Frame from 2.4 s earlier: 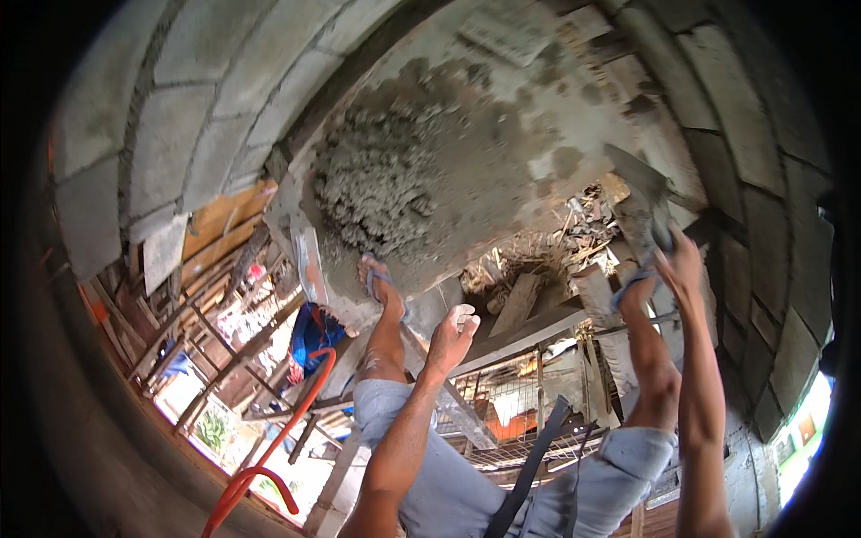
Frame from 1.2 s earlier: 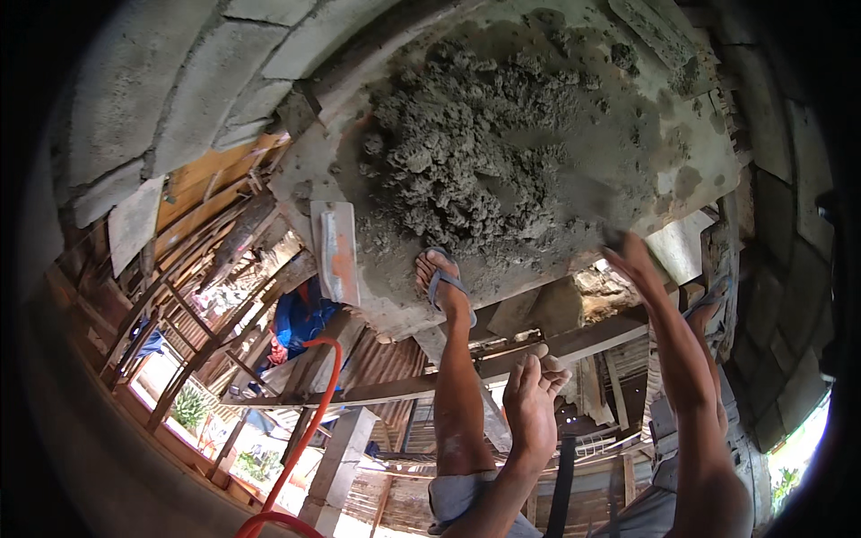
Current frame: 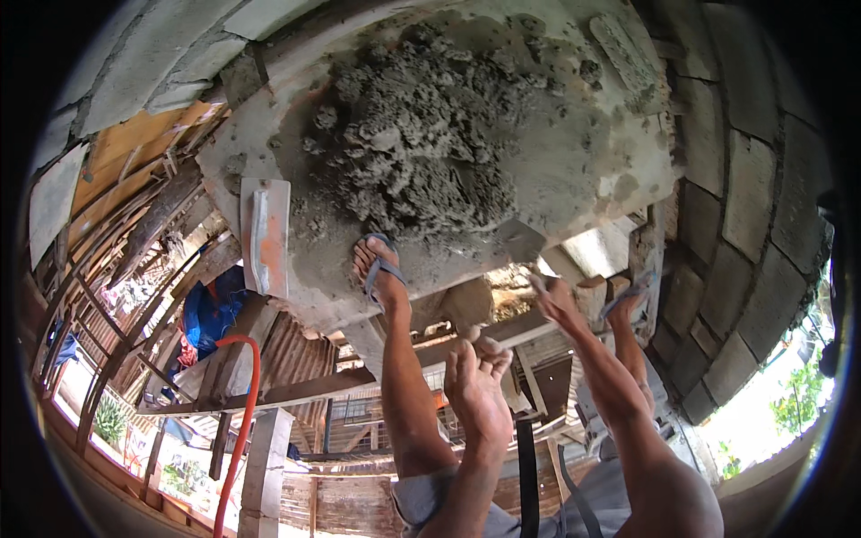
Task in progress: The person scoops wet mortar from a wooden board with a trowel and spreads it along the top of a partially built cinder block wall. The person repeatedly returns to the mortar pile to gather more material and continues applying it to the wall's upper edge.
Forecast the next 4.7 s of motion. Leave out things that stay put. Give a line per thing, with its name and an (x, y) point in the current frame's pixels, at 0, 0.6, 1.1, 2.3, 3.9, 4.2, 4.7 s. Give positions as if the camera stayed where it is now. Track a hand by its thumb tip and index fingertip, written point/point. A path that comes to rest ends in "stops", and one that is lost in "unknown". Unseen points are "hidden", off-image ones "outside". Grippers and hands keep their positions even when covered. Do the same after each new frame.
pointed steel masonry trowel: (522, 247) (497, 160) (552, 219) (474, 218) (778, 333) (771, 341) (766, 369)
left hand: (460, 348)/(473, 331) (477, 345)/(487, 331) (454, 319)/(474, 304) (461, 340)/(479, 322) (603, 355)/(597, 347) (597, 353)/(592, 345) (592, 341)/(588, 331)
right hand: (526, 272)/(531, 271) (518, 220)/(530, 206) (550, 244)/(544, 263) (473, 296)/(489, 277) (766, 360)/(769, 354) (755, 369)/(765, 363) (751, 387)/(758, 387)

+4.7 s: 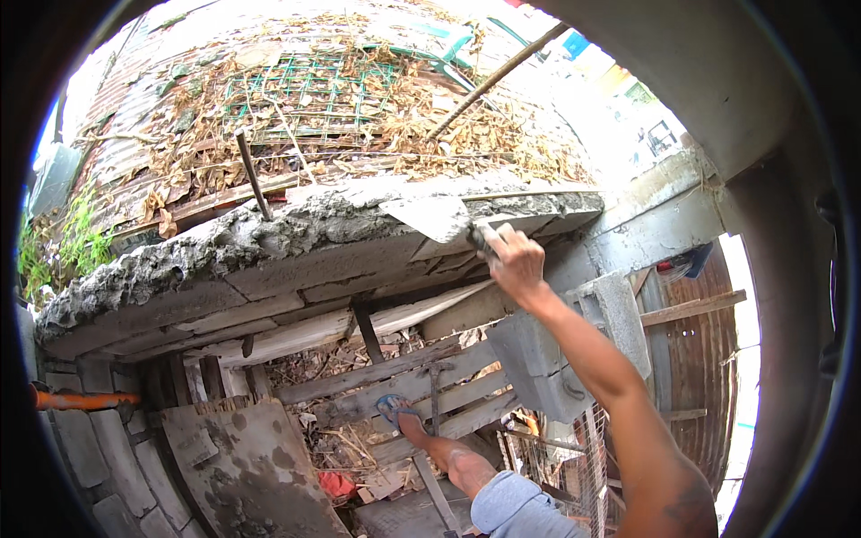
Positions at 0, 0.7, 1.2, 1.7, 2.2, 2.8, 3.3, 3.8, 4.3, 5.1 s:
pointed steel masonry trowel: (441, 221) (473, 231) (275, 489) (287, 536) outside outside outside outside (322, 534) (473, 187)
left hand: (373, 533)/(370, 528) outside outside outside outside outside outside outside outside (383, 508)/(386, 507)
right hand: (479, 253)/(477, 230) (490, 290)/(497, 266) (306, 487)/(301, 481) (304, 532)/(299, 532) outside/(319, 537) outside outside outside outside (517, 210)/(509, 191)

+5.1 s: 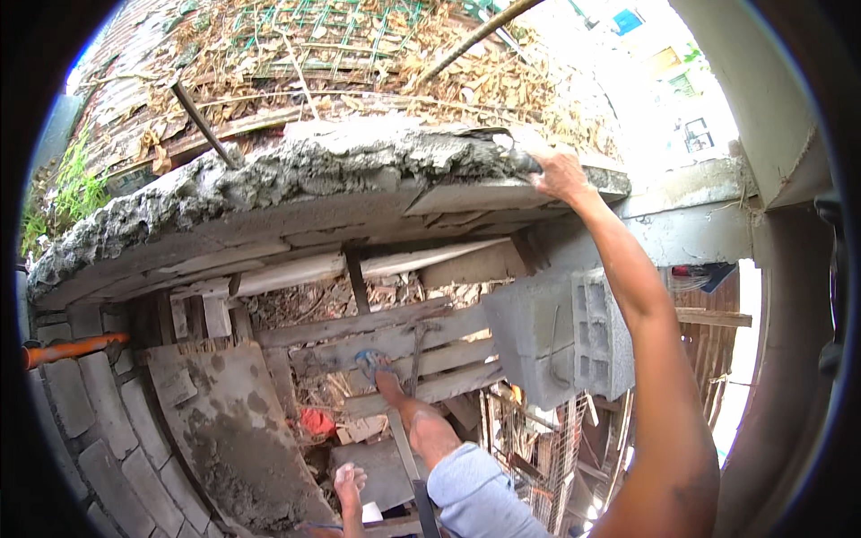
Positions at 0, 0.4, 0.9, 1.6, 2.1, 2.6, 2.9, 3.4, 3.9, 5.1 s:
pointed steel masonry trowel: (487, 143) (523, 163) (505, 174) (463, 202) (522, 256) (488, 263) (356, 341) (245, 482) (301, 503) (255, 490)
left hand: (346, 468)/(350, 467) (315, 445)/(319, 444) (322, 471)/(326, 468) (318, 463)/(324, 460) unknown
right hand: (534, 178)/(528, 154) (570, 207)/(567, 184) (532, 222)/(538, 196) (504, 254)/(508, 230) (535, 325)/(554, 304) (512, 340)/(528, 318) (411, 401)/(414, 384) (274, 492)/(271, 476) (320, 512)/(320, 503) (280, 503)/(281, 503)

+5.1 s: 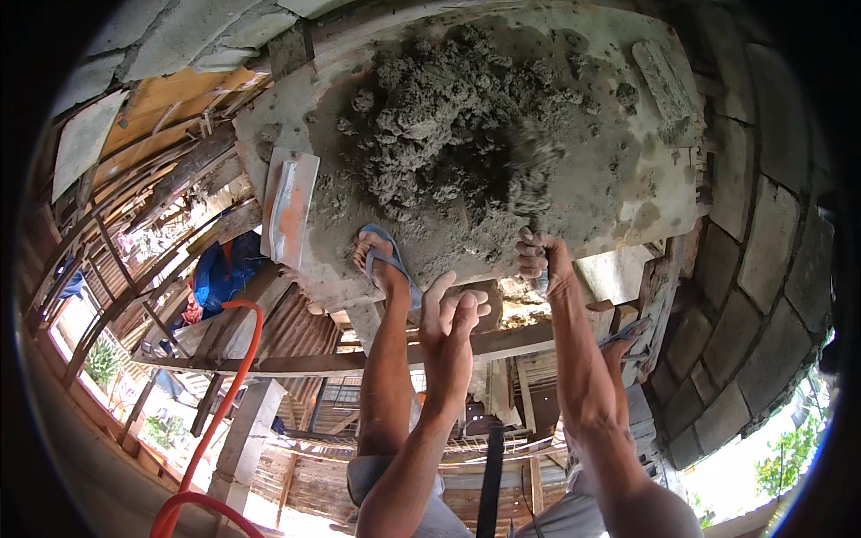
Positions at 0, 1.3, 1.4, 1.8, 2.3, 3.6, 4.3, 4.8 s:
pointed steel masonry trowel: (533, 191) (354, 226) (361, 204) (516, 193) (369, 140) (524, 182) (519, 211) (554, 234)
left hand: (464, 299)/(452, 279) (390, 308)/(386, 291) (392, 307)/(385, 290) (420, 300)/(414, 281) (377, 298)/(365, 280) (411, 273)/(399, 252) (400, 293)/(400, 274) (432, 297)/(431, 280)
right hand: (522, 248)/(521, 249) (370, 264)/(369, 268) (372, 235)/(371, 245) (491, 258)/(485, 255) (363, 166)/(364, 175) (533, 215)/(524, 227) (540, 243)/(528, 269) (551, 261)/(526, 282)

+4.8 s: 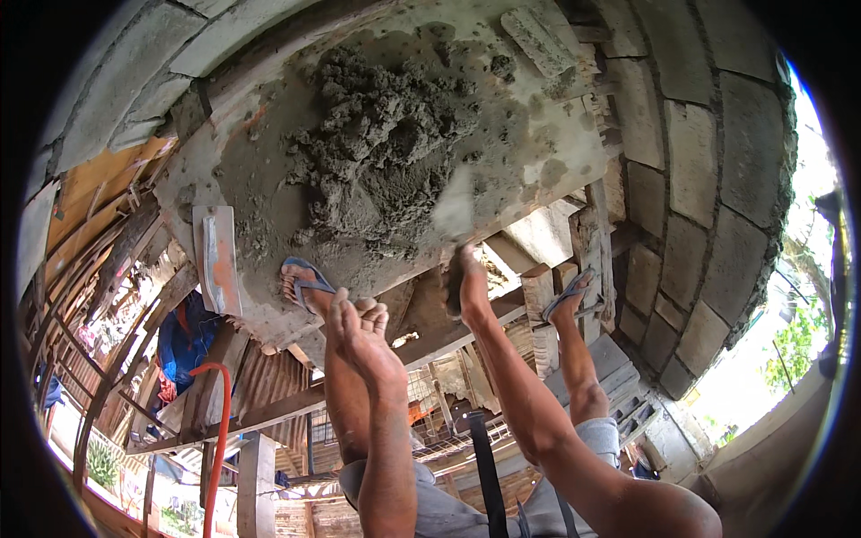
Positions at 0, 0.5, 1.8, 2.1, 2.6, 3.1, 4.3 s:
pointed steel masonry trowel: (455, 215) (455, 237) (427, 254) (434, 237) (460, 207) (448, 218) (434, 224)
left hand: (344, 303)/(345, 288) (357, 310)/(362, 294) (356, 310)/(366, 295) (358, 310)/(366, 294) (362, 309)/(371, 294) (361, 311)/(370, 295) (347, 315)/(363, 299)
right hand: (458, 241)/(441, 267) (460, 281)/(472, 281) (439, 267)/(448, 291) (446, 254)/(449, 278) (476, 234)/(481, 266) (482, 237)/(477, 265) (455, 262)/(459, 253)

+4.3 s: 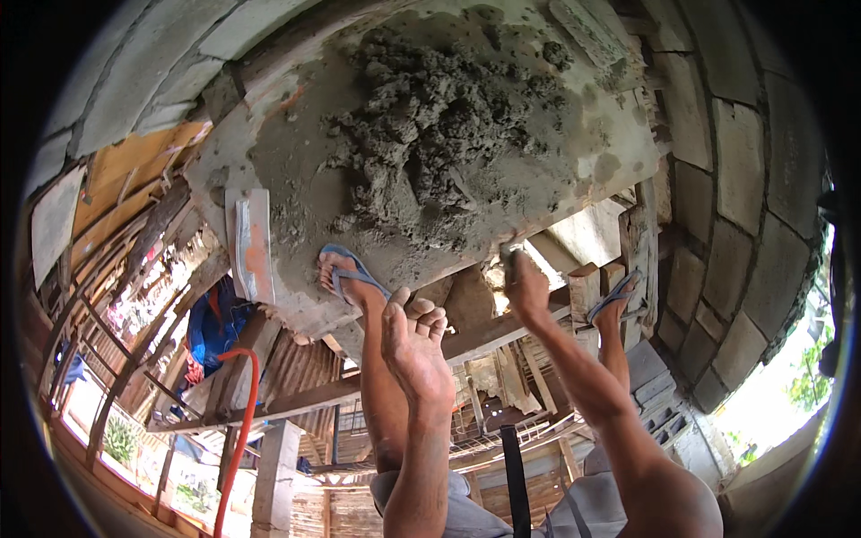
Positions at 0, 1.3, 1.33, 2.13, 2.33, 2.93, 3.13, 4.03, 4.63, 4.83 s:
pointed steel masonry trowel: (484, 215) (511, 234) (529, 239) (423, 217) (415, 242) (709, 364) (744, 389) (750, 378) (722, 397) (667, 301)
left hand: (393, 310)/(410, 292) (412, 302)/(436, 283) (408, 301)/(431, 282) (399, 300)/(422, 280) (408, 279)/(425, 272) (535, 277)/(527, 271) (572, 282)/(564, 275) (601, 299)/(602, 290) (592, 337)/(583, 326) (539, 344)/(529, 332)
right hand: (506, 257)/(510, 247) (521, 269)/(525, 276) (527, 278)/(534, 281) (429, 252)/(434, 249) (431, 287)/(442, 254) (691, 396)/(695, 380) (732, 410)/(732, 402) (739, 398)/(737, 396) (703, 402)/(705, 398) (663, 339)/(666, 327)

